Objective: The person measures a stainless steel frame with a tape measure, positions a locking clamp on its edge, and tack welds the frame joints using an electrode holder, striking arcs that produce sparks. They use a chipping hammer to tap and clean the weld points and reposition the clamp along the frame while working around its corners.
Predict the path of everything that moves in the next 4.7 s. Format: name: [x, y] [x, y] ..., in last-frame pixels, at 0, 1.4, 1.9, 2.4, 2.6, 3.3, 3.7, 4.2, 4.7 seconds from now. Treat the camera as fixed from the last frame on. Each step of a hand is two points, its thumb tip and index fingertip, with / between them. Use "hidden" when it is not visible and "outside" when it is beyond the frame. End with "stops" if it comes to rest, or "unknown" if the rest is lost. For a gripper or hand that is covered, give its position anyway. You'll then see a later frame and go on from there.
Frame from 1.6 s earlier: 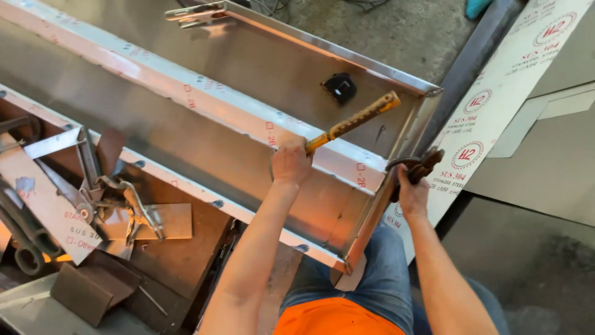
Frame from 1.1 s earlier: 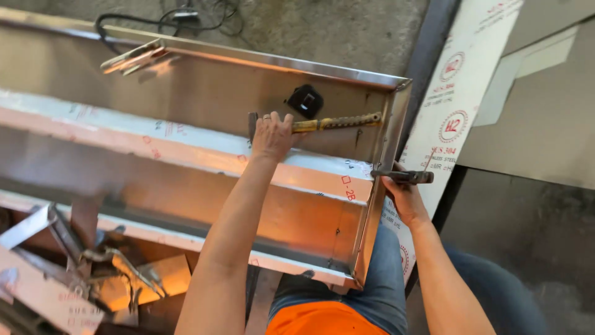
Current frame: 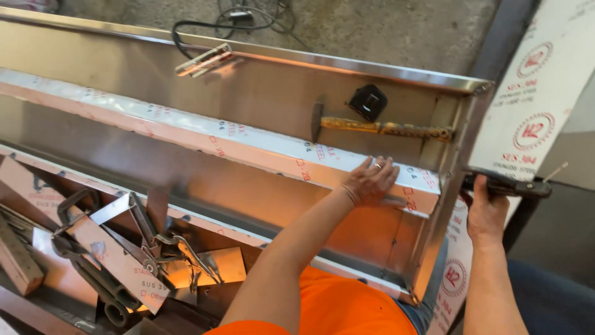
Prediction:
black welding electrode holder: [507, 185] hidden hidden [496, 272] [459, 273] [471, 250] [479, 239] [456, 269] [465, 248]

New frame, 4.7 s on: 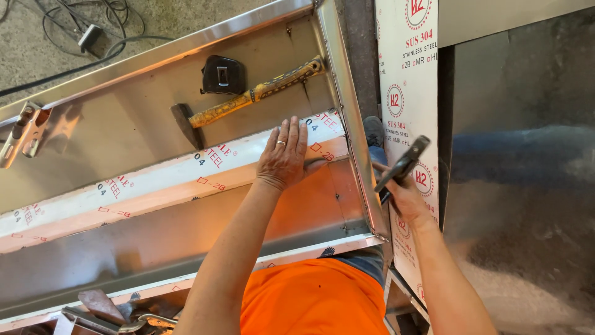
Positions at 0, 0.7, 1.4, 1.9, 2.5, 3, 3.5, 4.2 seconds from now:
yellow-handled hammer: [246, 98] [246, 98] [246, 98] [244, 103] [122, 176] [279, 166] [270, 182] [291, 185]
black welding electrode holder: [403, 167] [405, 187] [412, 139] [441, 188] [439, 191] [445, 209] [398, 237] [390, 236]
left hand: [323, 161]/[302, 124] [322, 162]/[301, 127] [324, 162]/[301, 127] [277, 92]/[273, 82] [181, 160]/[169, 167] [320, 170]/[314, 183] [318, 177]/[315, 190] [322, 170]/[319, 181]
right hand: [386, 176]/[380, 171] [401, 204]/[404, 190] [369, 163]/[402, 156] [407, 197]/[425, 190] [404, 200]/[424, 188] [421, 217]/[425, 213] [387, 250]/[394, 249] [386, 247]/[394, 240]

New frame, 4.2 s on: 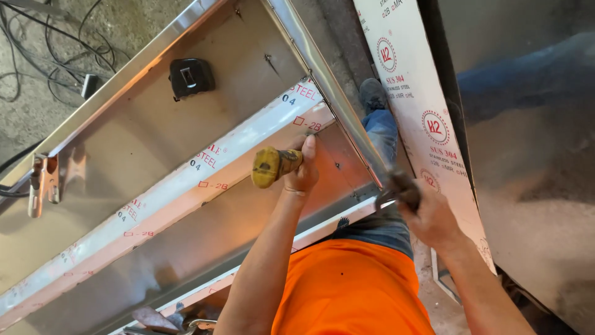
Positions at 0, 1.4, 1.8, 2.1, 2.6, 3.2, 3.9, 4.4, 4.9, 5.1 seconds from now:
yellow-handled hammer: [282, 162] [297, 167] [300, 169] [298, 170] [272, 156] [257, 141] [277, 132] [292, 123] [271, 103] [270, 112]
black welding electrode holder: [402, 189] [344, 161] [345, 160] [345, 154] [342, 155] [378, 118] [435, 184] [535, 252] [586, 310] [419, 251]
left hand: [311, 139]/[312, 152] [311, 133]/[309, 151] [313, 133]/[311, 149] [312, 134]/[311, 149] [304, 137]/[308, 148] [292, 131]/[298, 148] [302, 133]/[305, 138] [308, 129]/[311, 129] [305, 120]/[308, 139] [308, 122]/[309, 144]
right hand: [401, 201]/[407, 192] [354, 178]/[347, 148] [353, 176]/[347, 146] [358, 171]/[352, 139] [364, 167]/[354, 139] [392, 141]/[386, 127] [431, 201]/[425, 204] [543, 258]/[513, 247] [543, 327]/[551, 296] [418, 280]/[451, 237]

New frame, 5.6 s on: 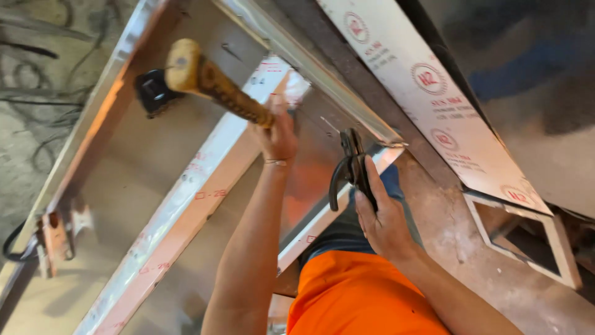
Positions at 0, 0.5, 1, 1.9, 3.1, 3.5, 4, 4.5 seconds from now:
yellow-handled hammer: [229, 96] [218, 96] [218, 96] [220, 97] [243, 114] [242, 116] stops
black welding electrode holder: [355, 169] [428, 208] [426, 203] [426, 198] [326, 147] stops
left hand: [275, 97]/[283, 119] [275, 96]/[282, 121] [276, 98]/[283, 123] [279, 99]/[276, 125] [286, 103]/[291, 123] stops
right hand: [358, 197]/[369, 159] [421, 236]/[447, 203] [420, 228]/[446, 196] [420, 227]/[443, 196] [330, 174]/[340, 137] stops

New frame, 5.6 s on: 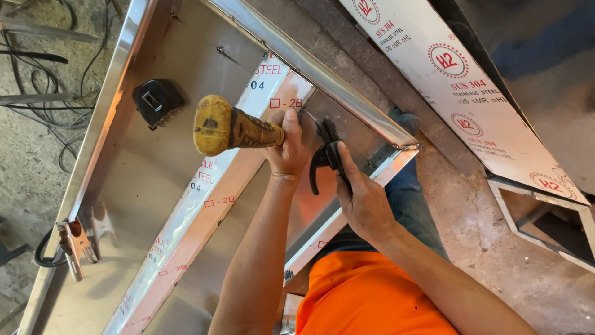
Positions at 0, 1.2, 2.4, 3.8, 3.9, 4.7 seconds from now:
yellow-handled hammer: [245, 131] [244, 132] [222, 128] [218, 125] [215, 125] [230, 127]
black welding electrode holder: [332, 154] [340, 151] [439, 189] [445, 201] [447, 202] [342, 152]
left hand: [290, 112]/[296, 129] [291, 111]/[294, 132] [279, 111]/[288, 131] [282, 110]/[285, 128] [283, 109]/[283, 128] [284, 110]/[291, 130]
right hand: [337, 180]/[346, 143] [345, 179]/[355, 141] [432, 218]/[463, 177] [437, 231]/[467, 196] [438, 231]/[470, 197] [347, 180]/[358, 141]

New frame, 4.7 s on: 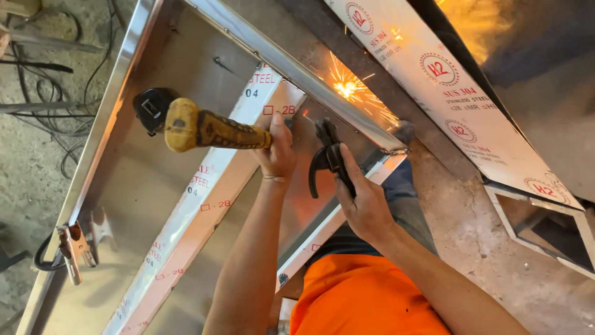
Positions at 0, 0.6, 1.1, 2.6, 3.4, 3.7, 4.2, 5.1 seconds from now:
yellow-handled hammer: [225, 133] [227, 138] [227, 142] [238, 142] [239, 143] [239, 144] [239, 144] [243, 147]
black welding electrode holder: [333, 156] [323, 152] [323, 153] [325, 142] [322, 143] [321, 142] [325, 144] [341, 149]
left hand: [277, 117]/[283, 136] [276, 118]/[288, 124] [278, 122]/[285, 131] [278, 116]/[292, 109] [281, 119]/[294, 116] [281, 118]/[283, 136] [281, 119]/[286, 137] [272, 122]/[281, 126]
right hand: [338, 183]/[347, 146] [328, 178]/[336, 140] [327, 177]/[334, 139] [331, 169]/[339, 134] [328, 170]/[336, 134] [326, 167]/[334, 133] [328, 167]/[338, 134] [345, 177]/[355, 139]

